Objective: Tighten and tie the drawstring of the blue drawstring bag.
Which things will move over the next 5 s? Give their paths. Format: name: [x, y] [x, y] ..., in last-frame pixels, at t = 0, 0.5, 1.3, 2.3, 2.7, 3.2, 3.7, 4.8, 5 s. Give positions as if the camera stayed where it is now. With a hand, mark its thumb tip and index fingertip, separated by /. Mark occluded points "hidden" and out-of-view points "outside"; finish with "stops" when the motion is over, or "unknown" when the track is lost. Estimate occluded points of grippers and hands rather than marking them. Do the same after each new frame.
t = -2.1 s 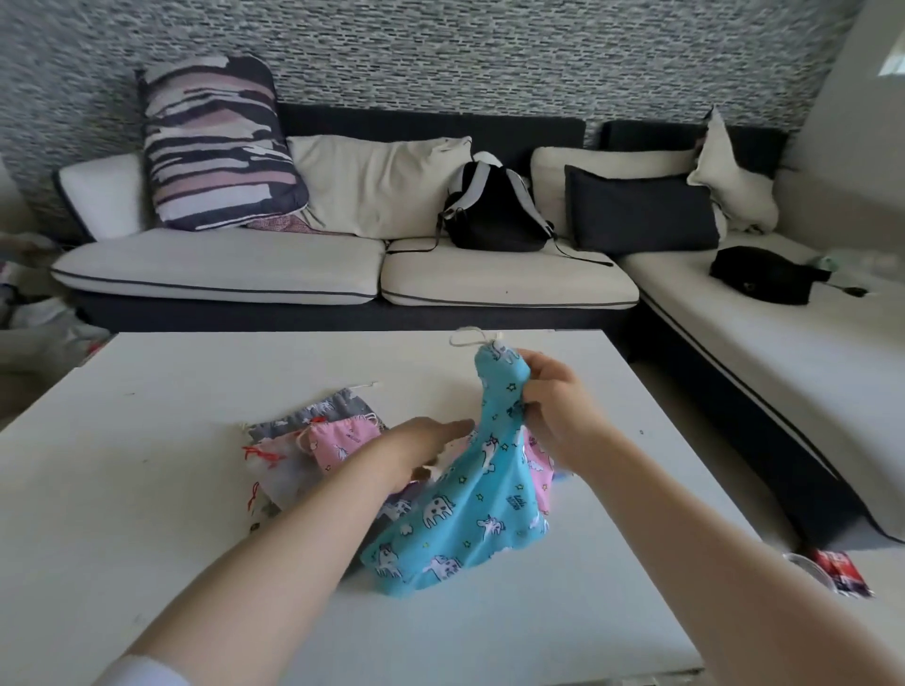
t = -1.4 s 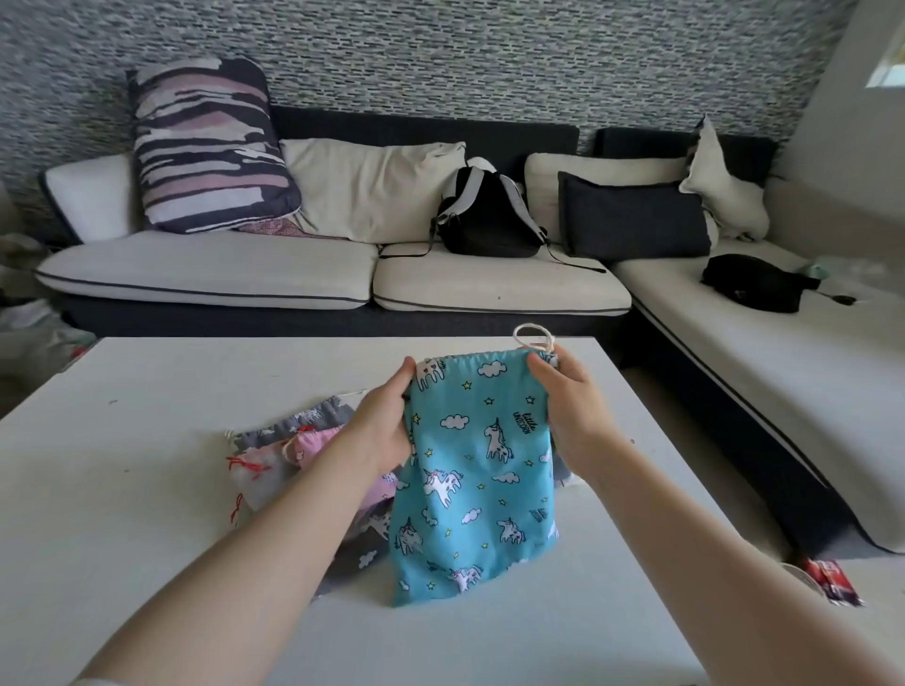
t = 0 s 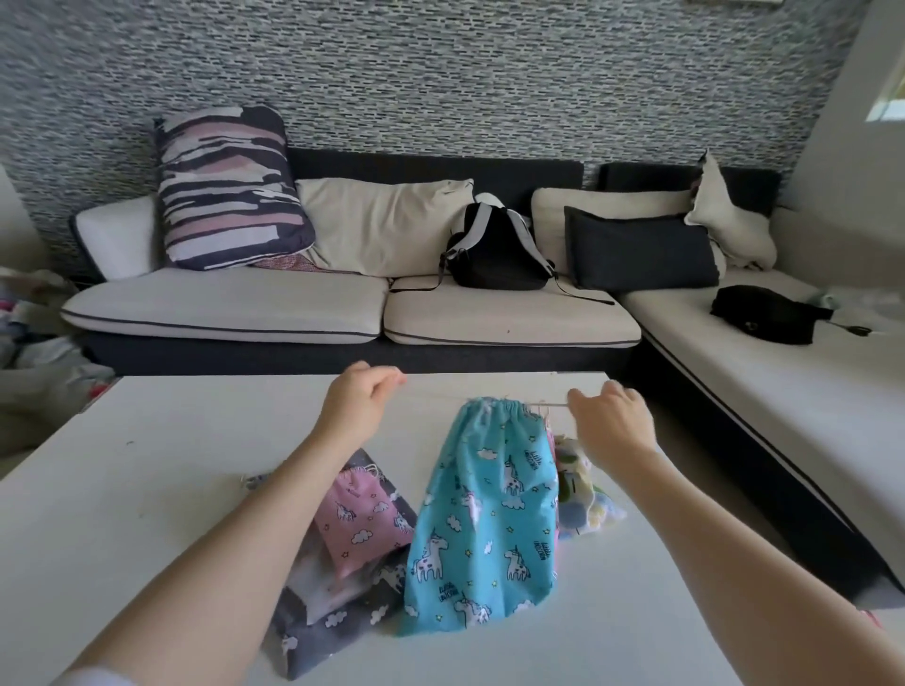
blue unicorn drawstring bag: [486, 521] [481, 502] [479, 506] [467, 521] [460, 514] [467, 521] [461, 526] stops
left hand: [388, 370]/[402, 376] [463, 323]/[456, 338] [474, 372]/[481, 382] [466, 379]/[480, 408] [444, 381]/[461, 405] [447, 407]/[453, 404] [449, 394]/[446, 399] [421, 400]/[416, 391] [415, 394]/[435, 391]
right hand: [588, 406]/[575, 391] [470, 347]/[470, 329] [495, 303]/[481, 317] [470, 400]/[467, 415] [506, 353]/[489, 403] [449, 412]/[448, 414] [456, 421]/[443, 433] [526, 351]/[525, 372] [496, 371]/[488, 360]

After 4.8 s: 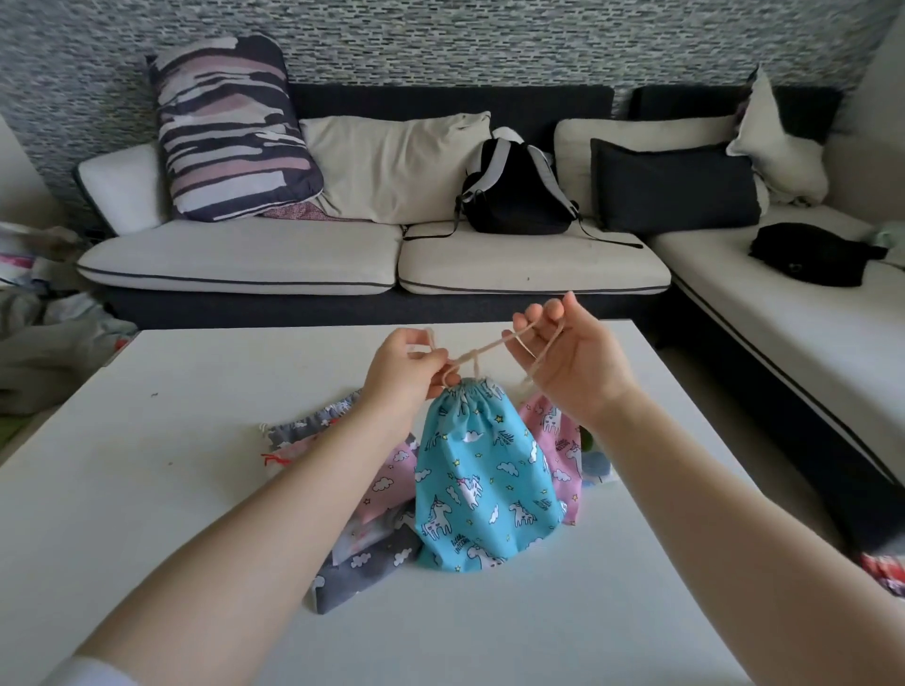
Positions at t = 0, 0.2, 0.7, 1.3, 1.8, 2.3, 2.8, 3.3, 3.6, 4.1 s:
blue unicorn drawstring bag: [482, 480] [481, 474] [491, 473] [493, 481] [502, 480] [486, 486] [488, 513] [487, 509] [488, 499] [488, 496]
left hand: [440, 349]/[434, 340] [433, 343]/[454, 339] [452, 359]/[428, 391] [501, 341]/[513, 367] [516, 356]/[529, 379] [457, 368]/[462, 387] [469, 411]/[469, 438] [467, 401]/[464, 431] [469, 389]/[487, 400] [489, 390]/[484, 395]
right hand: [556, 294]/[555, 317] [521, 317]/[512, 305] [526, 338]/[499, 345] [485, 361]/[520, 406] [485, 318]/[516, 372] [544, 368]/[513, 367] [454, 303]/[416, 281] [451, 384]/[444, 350] [462, 406]/[451, 377] [500, 375]/[483, 365]

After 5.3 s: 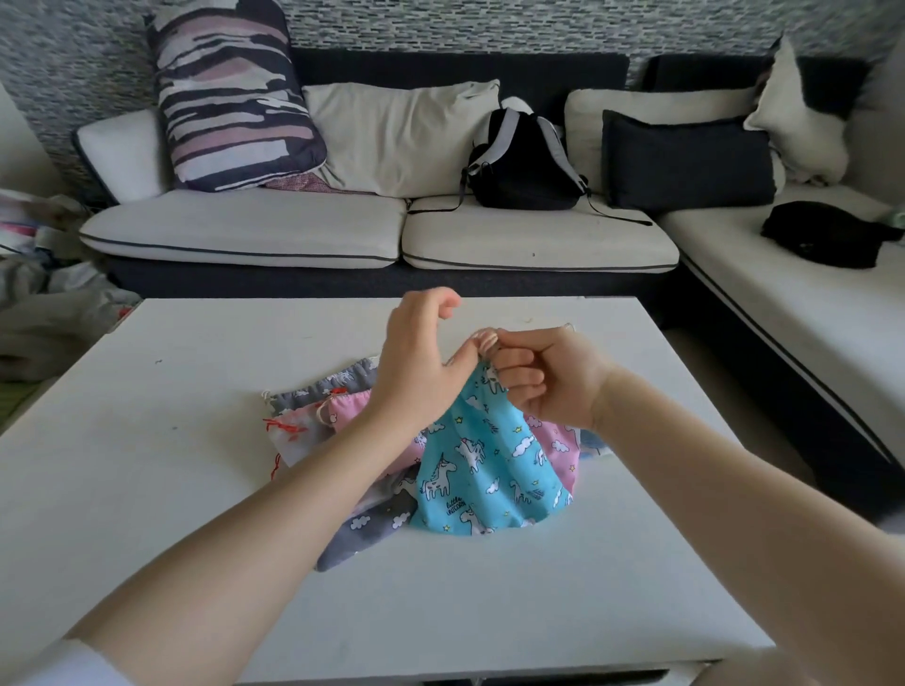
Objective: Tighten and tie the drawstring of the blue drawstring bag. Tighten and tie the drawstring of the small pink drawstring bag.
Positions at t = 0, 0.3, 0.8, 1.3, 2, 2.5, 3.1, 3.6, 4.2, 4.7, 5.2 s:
blue unicorn drawstring bag: [489, 453] [489, 453] [489, 462] [487, 469] [493, 465] [513, 444] [519, 428] [550, 415] [547, 432] stops
small pink unicorn drawstring bag: [375, 431] [375, 431] [375, 431] [375, 431] [375, 431] [375, 431] [375, 431] [375, 431] [384, 432] [431, 428] [474, 447]
left hand: [474, 333]/[460, 306] [486, 336]/[471, 332] [448, 363]/[435, 396] [412, 350]/[406, 365] [437, 347]/[445, 353] [491, 298]/[520, 275] [491, 484]/[488, 466] [523, 456]/[538, 448] [371, 417]/[352, 417] [425, 404]/[444, 385] [455, 376]/[468, 369]
right hand: [493, 339]/[502, 343] [490, 337]/[495, 344] [512, 358]/[509, 362] [491, 375]/[491, 372] [517, 350]/[536, 373] [563, 331]/[545, 346] [524, 481]/[533, 433] [563, 435]/[564, 419] [442, 425]/[437, 424] [450, 376]/[441, 388] [492, 367]/[478, 380]

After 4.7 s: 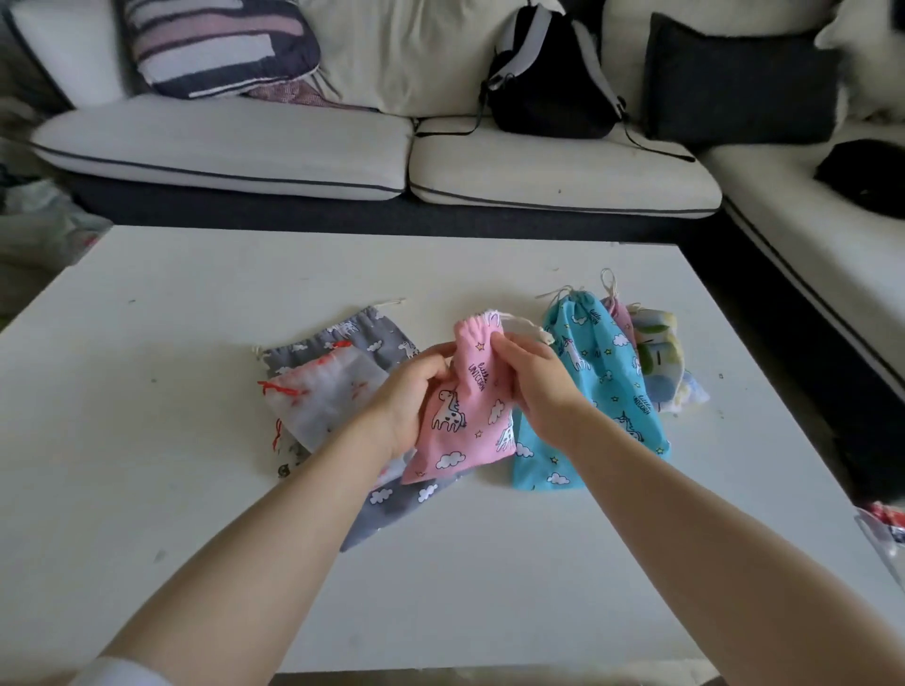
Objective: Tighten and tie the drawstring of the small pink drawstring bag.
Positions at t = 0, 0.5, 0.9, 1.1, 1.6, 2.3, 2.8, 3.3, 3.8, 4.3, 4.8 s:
small pink unicorn drawstring bag: [468, 406] [530, 434] [547, 421] [553, 449] [570, 494] [549, 523] [515, 506] [571, 541] [500, 525] [521, 509] [515, 515]
left hand: [454, 370]/[479, 348] [500, 341]/[519, 333] [470, 311]/[485, 309] [429, 323]/[441, 321] [448, 334]/[469, 338] [560, 381]/[570, 421] [523, 384]/[548, 420] [560, 399]/[573, 445] [522, 402]/[529, 422] [532, 430]/[550, 422] [514, 404]/[516, 406]
right hand: [486, 337]/[473, 351] [548, 330]/[530, 347] [640, 319]/[639, 331] [661, 336]/[671, 342] [636, 340]/[616, 349] [584, 314]/[594, 349] [595, 314]/[585, 340] [503, 349]/[489, 366] [569, 406]/[581, 435] [536, 443]/[511, 426] [537, 446]/[532, 458]

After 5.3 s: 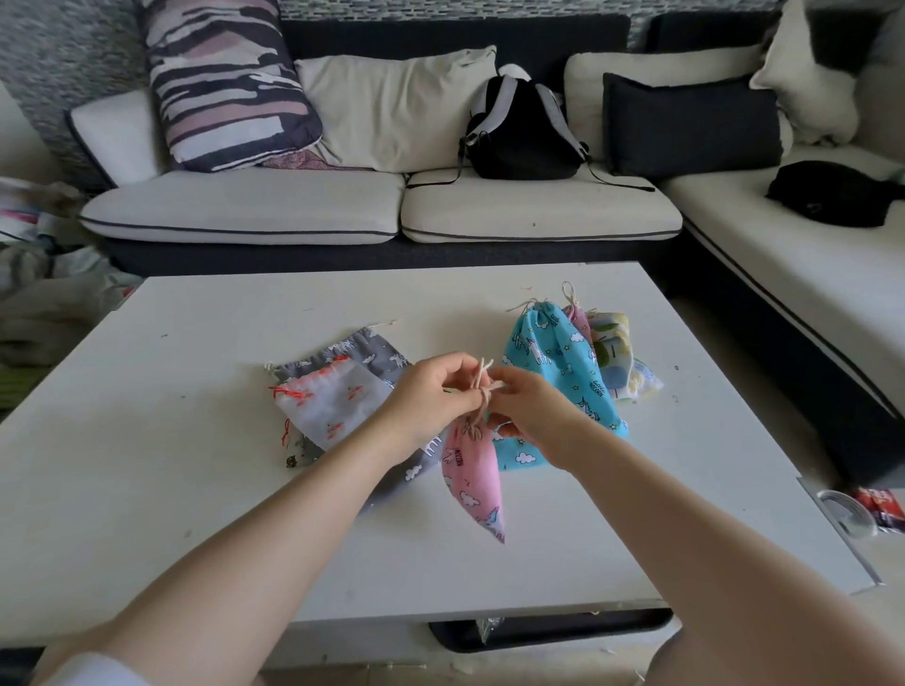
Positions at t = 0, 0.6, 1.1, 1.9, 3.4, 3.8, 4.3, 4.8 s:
small pink unicorn drawstring bag: [474, 475] [470, 456] [493, 460] [501, 481] [484, 453] [494, 469] [499, 473] [477, 450]
left hand: [481, 397]/[493, 390] [476, 392]/[494, 383] [431, 377]/[438, 376] [469, 410]/[455, 439] [463, 384]/[463, 401] [497, 398]/[481, 420] [483, 385]/[479, 406] [471, 384]/[477, 404]
right hand: [478, 403]/[467, 392] [523, 370]/[506, 384] [534, 365]/[533, 372] [495, 419]/[493, 409] [527, 333]/[504, 342] [475, 332]/[455, 352] [478, 384]/[464, 383] [464, 388]/[458, 379]

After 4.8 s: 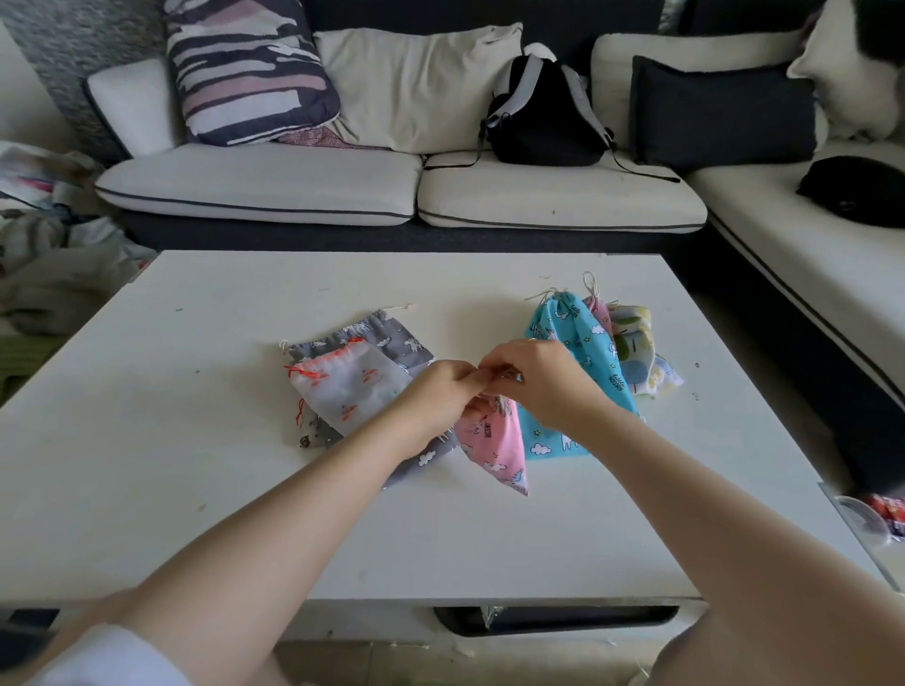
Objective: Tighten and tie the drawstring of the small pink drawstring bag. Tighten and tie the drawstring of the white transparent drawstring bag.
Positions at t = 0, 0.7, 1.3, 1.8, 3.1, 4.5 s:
small pink unicorn drawstring bag: [496, 440] [491, 426] [485, 400] [473, 429] [489, 391] [572, 369]
left hand: [493, 372]/[498, 392] [486, 363]/[487, 367] [494, 338]/[483, 346] [480, 358]/[463, 372] [485, 340]/[507, 357] [436, 422]/[437, 394]
right hand: [486, 376]/[479, 366] [498, 364]/[493, 379] [504, 346]/[493, 351] [493, 375]/[487, 367] [500, 374]/[493, 366] [510, 379]/[493, 387]

